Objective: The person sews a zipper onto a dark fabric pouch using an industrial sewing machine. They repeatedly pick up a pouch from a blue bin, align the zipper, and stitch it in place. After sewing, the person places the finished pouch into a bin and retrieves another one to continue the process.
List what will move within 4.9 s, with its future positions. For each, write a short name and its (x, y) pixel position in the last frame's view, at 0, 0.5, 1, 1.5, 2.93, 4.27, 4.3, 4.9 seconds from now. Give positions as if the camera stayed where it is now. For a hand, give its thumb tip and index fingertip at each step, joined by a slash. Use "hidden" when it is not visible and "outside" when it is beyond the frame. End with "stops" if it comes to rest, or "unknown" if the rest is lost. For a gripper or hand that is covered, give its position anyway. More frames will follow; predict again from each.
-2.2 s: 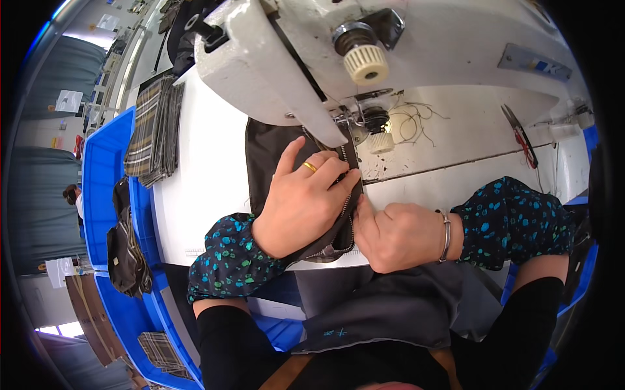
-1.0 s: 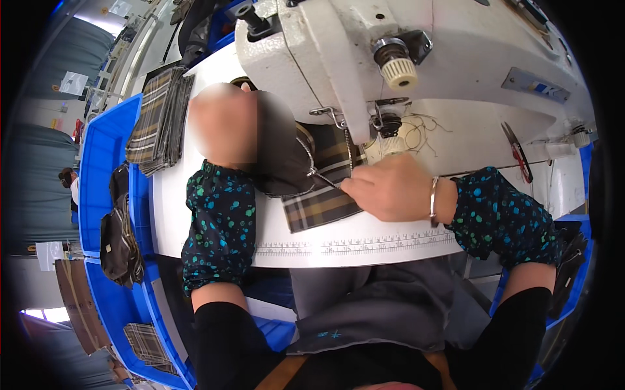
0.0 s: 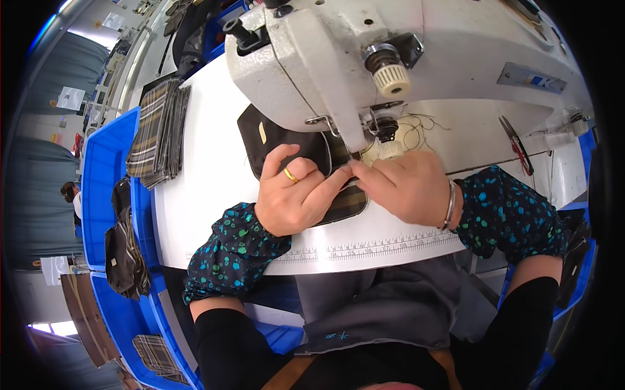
dark zippered fabric pouch: (293, 156) (289, 164) (288, 157) (305, 165) (295, 137) (281, 170) stops
left hand: (329, 185)/(342, 169) (314, 191)/(327, 168) (316, 184)/(324, 172) (346, 204)/(362, 191) (332, 179)/(348, 155) (331, 173)/(338, 147) (330, 176)/(338, 150) (334, 175)/(343, 144)
right hand: (374, 187)/(365, 169) (380, 211)/(365, 191) (371, 206)/(371, 196) (375, 221)/(375, 210) (370, 182)/(359, 165) (362, 201)/(353, 185) (364, 201)/(355, 186) (363, 213)/(356, 193)

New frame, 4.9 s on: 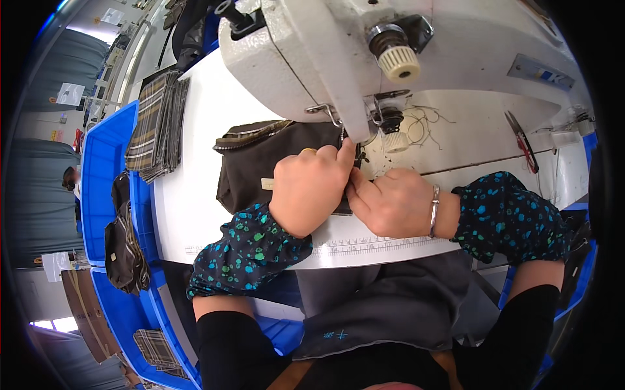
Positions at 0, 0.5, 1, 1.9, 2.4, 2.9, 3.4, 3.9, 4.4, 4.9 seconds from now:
dark zippered fabric pouch: (281, 164) (284, 164) (283, 166) (283, 169) (278, 164) (276, 155) (279, 160) (275, 150) stops
left hand: (336, 168)/(345, 136) (354, 161)/(348, 149) (339, 175)/(341, 157) (339, 184)/(357, 155) (347, 170)/(351, 144) (338, 166)/(346, 145) (347, 177)/(351, 159) (339, 155)/(344, 135) (337, 165)/(345, 146) (336, 155)/(349, 137)
right hand: (364, 207)/(357, 187) (365, 207)/(360, 190) (366, 198)/(367, 184) (372, 201)/(370, 185) (373, 191)/(367, 176) (374, 179)/(365, 161) (373, 199)/(366, 184) (371, 182)/(364, 163) stops

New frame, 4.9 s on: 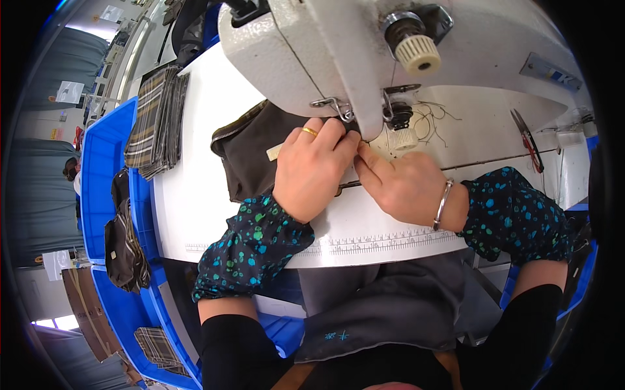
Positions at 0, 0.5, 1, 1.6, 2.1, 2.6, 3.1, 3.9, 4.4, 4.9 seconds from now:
dark zippered fabric pouch: (277, 146) (272, 146) (307, 201) (314, 200) (321, 205) (325, 203) (320, 197) (317, 160) (317, 152) (310, 130)
left hand: (340, 151)/(353, 133) (321, 152)/(340, 131) (341, 161)/(339, 141) (330, 155)/(346, 130) (349, 174)/(354, 144) (360, 174)/(356, 157) (358, 213)/(367, 188) (341, 152)/(348, 135) (344, 197)/(362, 175) (347, 177)/(353, 158)
right hand: (376, 183)/(366, 162) (375, 184)/(367, 161) (364, 197)/(361, 184) (363, 212)/(361, 195) (375, 220)/(371, 203) (382, 212)/(379, 188) (387, 238)/(401, 231) (378, 188)/(378, 171) (379, 214)/(377, 197) (382, 185)/(374, 170)

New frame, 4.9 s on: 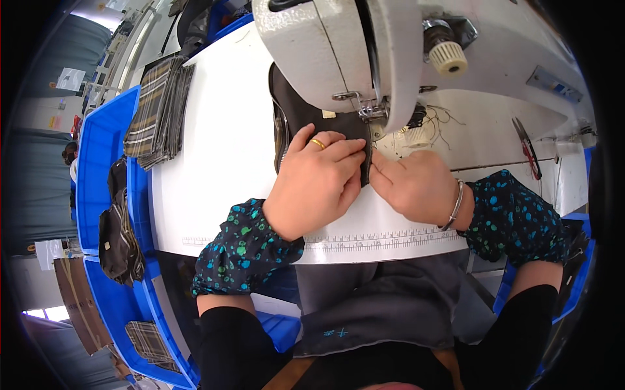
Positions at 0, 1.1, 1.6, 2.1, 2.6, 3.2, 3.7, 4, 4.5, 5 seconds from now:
dark zippered fabric pouch: (317, 127) (316, 123) (314, 107) (314, 148) (548, 250) (565, 255) hidden hidden hidden hidden
plaid fabric panel: (150, 110) (150, 110) (150, 110) (150, 110) (150, 110) (150, 110) (154, 109) (156, 104) (227, 152) (305, 170)
left hand: (353, 174)/(359, 156) (347, 175)/(360, 160) (335, 142)/(354, 122) (334, 206)/(350, 184) (361, 250)/(377, 245) (337, 223)/(344, 208) (161, 131)/(156, 131) (162, 128)/(153, 135) (260, 157)/(266, 163) (141, 208)/(130, 208)
right hand: (385, 184)/(379, 169) (386, 172)/(381, 161) (387, 165)/(388, 163) (351, 172)/(359, 154) (545, 296)/(558, 273) (532, 256)/(552, 238) (558, 220)/(563, 213) (545, 219)/(548, 207) (454, 241)/(452, 227) (375, 216)/(375, 190)

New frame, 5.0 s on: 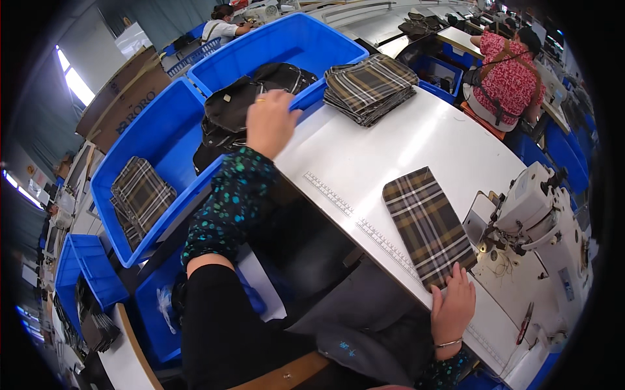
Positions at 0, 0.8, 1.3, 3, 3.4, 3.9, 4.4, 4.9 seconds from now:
plaid fabric panel: (428, 227) (420, 225) (438, 231) (443, 227) (442, 229) (443, 235) (440, 237) (436, 239)
dark zippered fabric pouch: (244, 105) (251, 96) (371, 296) (425, 214) (413, 221) (423, 218) (425, 224) (418, 228)
left hand: (300, 118)/(291, 107) (253, 83)/(242, 84) (333, 266)/(330, 249) (447, 212)/(452, 194) (439, 236)/(426, 205) (456, 235)/(459, 227) (462, 235)/(463, 231) (456, 241)/(456, 236)
right hand: (434, 289)/(447, 274) (442, 279)/(449, 266) (402, 338)/(414, 313) (434, 277)/(436, 267) (430, 280)/(433, 269) (432, 286)/(435, 270) (445, 275)/(449, 263) (442, 280)/(448, 274)

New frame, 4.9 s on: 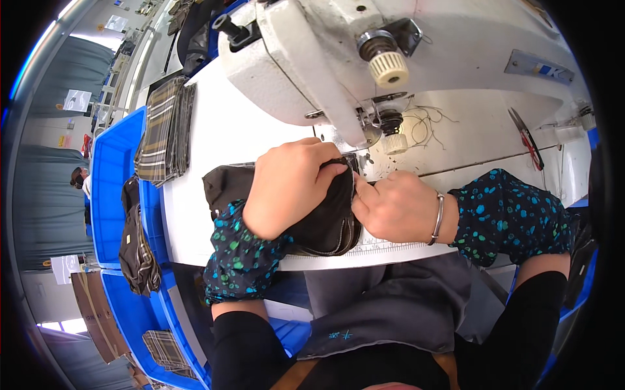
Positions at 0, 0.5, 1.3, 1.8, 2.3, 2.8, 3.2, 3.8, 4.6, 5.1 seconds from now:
plaid fabric panel: (298, 208) (301, 208) (302, 205) (305, 180) (306, 177) (296, 178) (295, 178) (300, 182) (292, 163) (295, 171)
dark zippered fabric pouch: (283, 207) (288, 203) (289, 200) (293, 174) (292, 172) (288, 169) (287, 166) (292, 173) (286, 152) (288, 160)
left hand: (336, 168)/(331, 162) (338, 166)/(332, 155) (341, 157)/(329, 150) (352, 123)/(341, 110) (343, 152)/(323, 129) (350, 183)/(343, 161) (347, 181)/(347, 156) (347, 201)/(363, 176) (344, 173)/(353, 151) (342, 181)/(360, 159)
right hand: (369, 211)/(370, 198) (368, 204)/(367, 191) (366, 206)/(370, 193) (378, 175)/(372, 162) (374, 173)/(380, 169) (377, 197)/(381, 194) (372, 200)/(372, 191) (378, 224)/(377, 202) (373, 190)/(373, 176) (373, 204)/(376, 195)

